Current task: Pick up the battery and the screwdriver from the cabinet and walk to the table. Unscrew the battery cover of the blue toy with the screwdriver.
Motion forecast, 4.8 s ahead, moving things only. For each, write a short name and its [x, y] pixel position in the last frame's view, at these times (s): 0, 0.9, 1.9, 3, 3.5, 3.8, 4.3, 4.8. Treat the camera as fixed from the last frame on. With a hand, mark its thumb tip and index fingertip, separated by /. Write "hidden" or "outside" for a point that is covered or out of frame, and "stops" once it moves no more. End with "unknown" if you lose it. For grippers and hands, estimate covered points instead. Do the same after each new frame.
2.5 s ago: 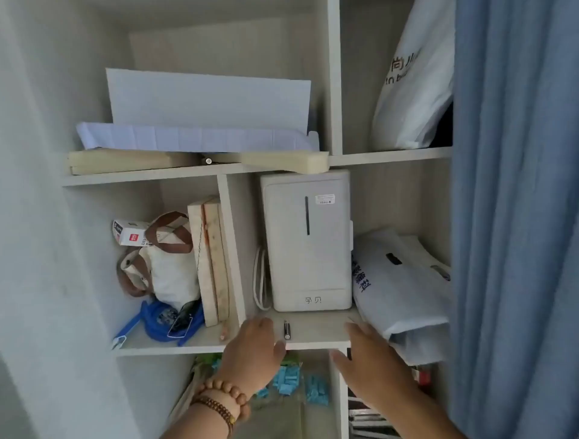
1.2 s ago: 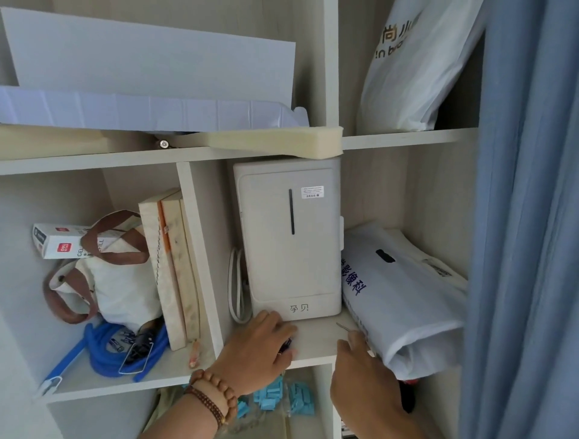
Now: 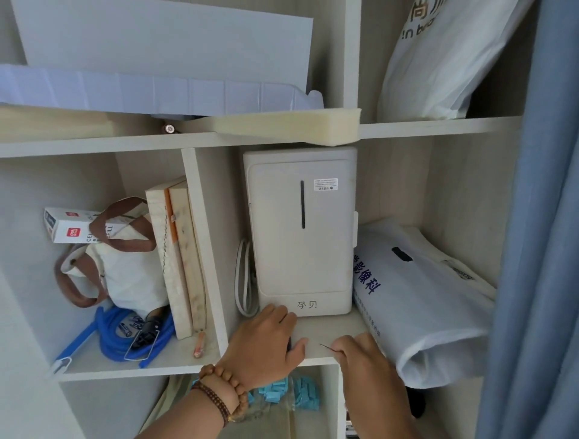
bunch of three batteries: [289, 344] outside hidden outside outside outside outside outside
small black-handled screwdriver: [331, 349] outside hidden outside outside outside outside outside
left hand: [304, 340]/[287, 337] outside unknown
right hand: [339, 355]/[331, 348] outside unknown

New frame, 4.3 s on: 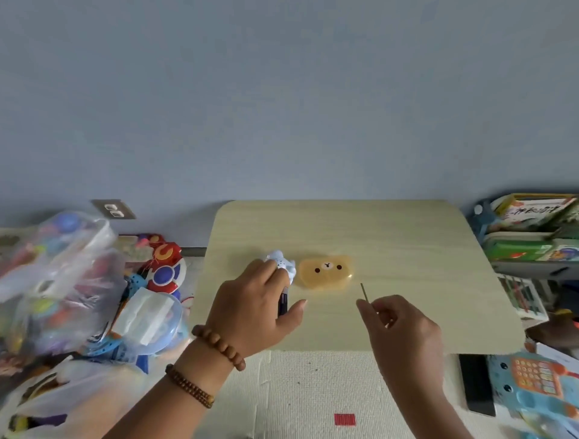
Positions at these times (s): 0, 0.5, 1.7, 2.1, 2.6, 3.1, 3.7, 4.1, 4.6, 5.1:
bunch of three batteries: [283, 303] [299, 319] [283, 324] [280, 324] [276, 324] [269, 327] [260, 328] stops
small black-handled screwdriver: [366, 298] [347, 303] [343, 312] [344, 314] [347, 321] [345, 319] [345, 318] [345, 318] [356, 310] [359, 320]
left hand: [303, 304]/[277, 299] [311, 317]/[292, 310] [290, 324]/[278, 313] [283, 322]/[278, 316] [292, 327]/[275, 309] [279, 352]/[287, 305] [274, 341]/[278, 318] [274, 340]/[276, 317] [269, 293]/[275, 255] [279, 290]/[285, 258]
right hand: [359, 305]/[368, 318] [342, 310]/[352, 317] [345, 317]/[351, 327] [344, 318]/[350, 329] [343, 320]/[349, 331] [346, 318]/[349, 329] [343, 320]/[349, 329] [342, 323]/[349, 331] [353, 322]/[359, 329] [351, 313]/[361, 311]

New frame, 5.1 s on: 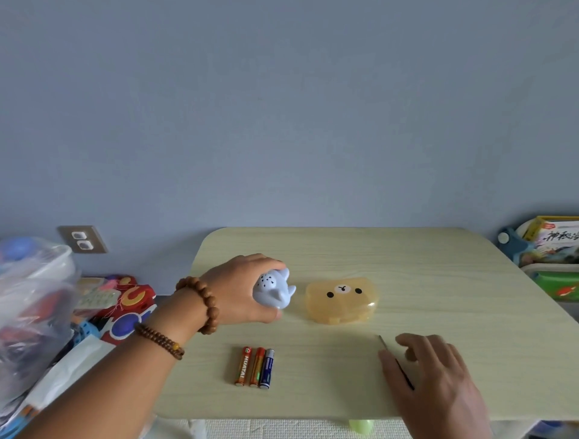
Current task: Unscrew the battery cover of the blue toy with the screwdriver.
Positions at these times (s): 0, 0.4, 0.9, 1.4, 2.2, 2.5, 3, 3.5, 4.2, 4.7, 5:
small black-handled screwdriver: [396, 362] [398, 363] [400, 365] [402, 367] [400, 348] [398, 349] [386, 343] [386, 348] [386, 346] [384, 350] [390, 350]
light blue toy: [272, 289] [327, 328] [347, 336] [344, 356] [340, 359] stops
light blue battery cover: hidden [327, 322] [344, 332] [340, 349] [336, 354] stops
left hand: [280, 315]/[288, 274] [354, 335]/[351, 297] [362, 378]/[364, 297] [358, 389]/[356, 320] [352, 393]/[351, 320] [351, 394]/[352, 320] [348, 396]/[352, 322] [347, 393]/[350, 322] [350, 391]/[352, 322] [350, 394]/[354, 322] [350, 396]/[351, 321]
right hand: [383, 351]/[396, 350] [327, 359]/[336, 307] [363, 324]/[360, 339] [403, 371]/[410, 372] [401, 348]/[397, 355] [396, 350]/[395, 359] [381, 336]/[384, 331] [375, 347]/[388, 345] [368, 343]/[385, 350] [369, 338]/[398, 353] [378, 349]/[388, 346]

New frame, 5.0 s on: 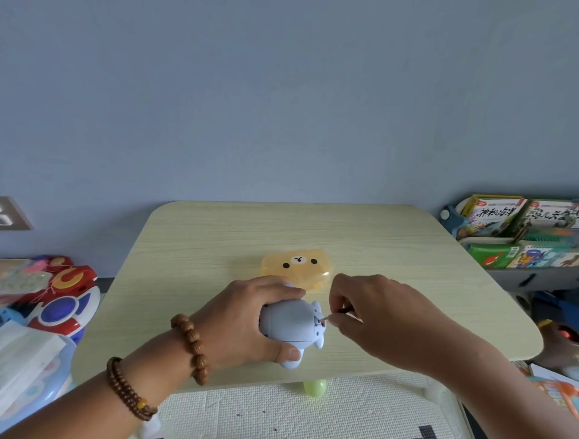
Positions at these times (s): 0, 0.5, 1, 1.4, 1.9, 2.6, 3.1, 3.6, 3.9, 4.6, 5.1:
small black-handled screwdriver: [340, 312] [340, 314] [339, 317] [361, 307] [391, 308] [384, 311] stops
light blue toy: [292, 327] [292, 326] [295, 328] [296, 328] [295, 328] [292, 323] [304, 320] hidden hidden hidden [304, 320]
light blue battery cover: [289, 320] [289, 319] [292, 322] [293, 321] [291, 321] [284, 317] [301, 311] hidden hidden hidden [303, 317]
left hand: [301, 358]/[305, 288] [300, 357]/[306, 288] [304, 359]/[312, 291] [304, 360]/[310, 290] [301, 357]/[308, 289] [299, 361]/[304, 285] [324, 308]/[307, 291] stops
right hand: [329, 312]/[339, 308] [321, 316]/[334, 309] [316, 312]/[324, 308] [352, 310]/[356, 316] [385, 294]/[385, 300] [296, 340]/[305, 297] [287, 349]/[296, 312] [296, 341]/[299, 317] [289, 346]/[301, 320] [290, 349]/[297, 312] [291, 350]/[294, 300]

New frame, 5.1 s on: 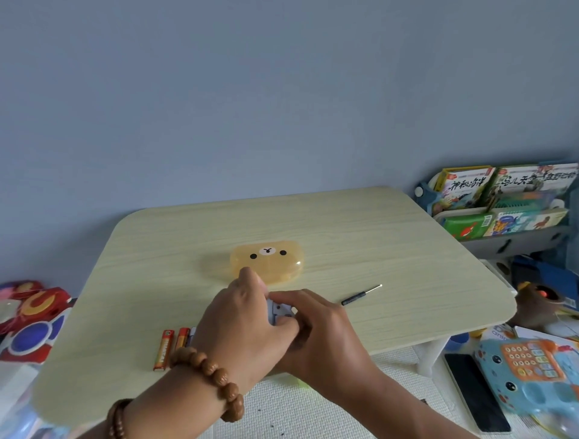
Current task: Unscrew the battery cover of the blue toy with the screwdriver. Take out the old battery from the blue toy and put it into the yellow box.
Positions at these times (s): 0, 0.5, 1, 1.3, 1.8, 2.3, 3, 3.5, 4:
light blue toy: [280, 314] [283, 312] [278, 322] [269, 332] [257, 319] stops
light blue battery cover: [271, 311] [264, 315] [259, 320] [242, 306] [118, 300] [122, 326] [110, 350] stops
yellow bear-face box: [267, 261] [267, 261] [267, 261] [267, 261] [267, 261] [267, 261] [267, 261] [243, 241] [243, 236]
left hand: [291, 298]/[268, 281] [288, 297]/[271, 285] [283, 327]/[264, 296] [284, 315]/[261, 275] [164, 288]/[114, 291] [164, 308]/[117, 306] [208, 269]/[193, 240] [237, 269]/[229, 215] [229, 269]/[228, 228]
right hand: [264, 347]/[263, 296] [267, 339]/[264, 294] [265, 348]/[264, 299] [256, 347]/[264, 298] [256, 356]/[264, 305] [260, 348]/[263, 298] [274, 264]/[281, 221] [238, 265]/[247, 234] [235, 258]/[239, 229]

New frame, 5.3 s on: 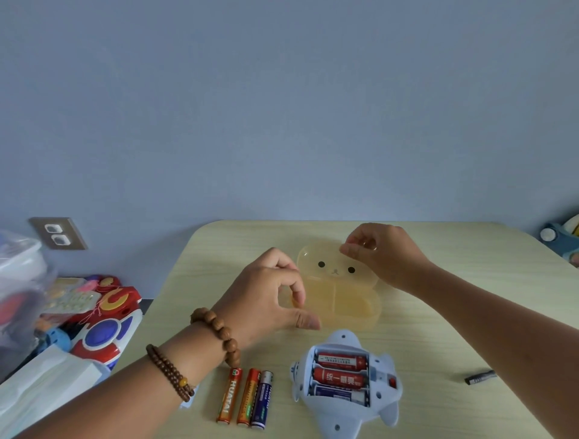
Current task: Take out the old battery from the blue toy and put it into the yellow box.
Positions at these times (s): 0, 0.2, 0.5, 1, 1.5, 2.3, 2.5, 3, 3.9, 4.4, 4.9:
light blue toy: [345, 382] [345, 382] [345, 382] [345, 382] [347, 381] [357, 395] [356, 396] [357, 393] [346, 384] stops
red battery with white label: [341, 360] [341, 360] [341, 360] [341, 360] [339, 360] [346, 362] [347, 362] [351, 363] [313, 283] [303, 284] [304, 297]
left hand: [326, 326]/[301, 307] [323, 332]/[300, 312] [327, 335]/[301, 312] [324, 339]/[308, 289] [370, 388]/[344, 341] [376, 358]/[360, 343] [378, 362]/[359, 344] [381, 388]/[368, 363] [327, 319]/[326, 264] [310, 312]/[319, 266] [310, 321]/[316, 277]
right hand: [341, 247]/[348, 250] [343, 256]/[347, 258] [344, 258]/[349, 261] [396, 381]/[375, 292] outside/[363, 361] outside/[368, 361] outside/[368, 361] outside/[368, 365] outside/[370, 360] outside/[367, 358] outside/[367, 353]

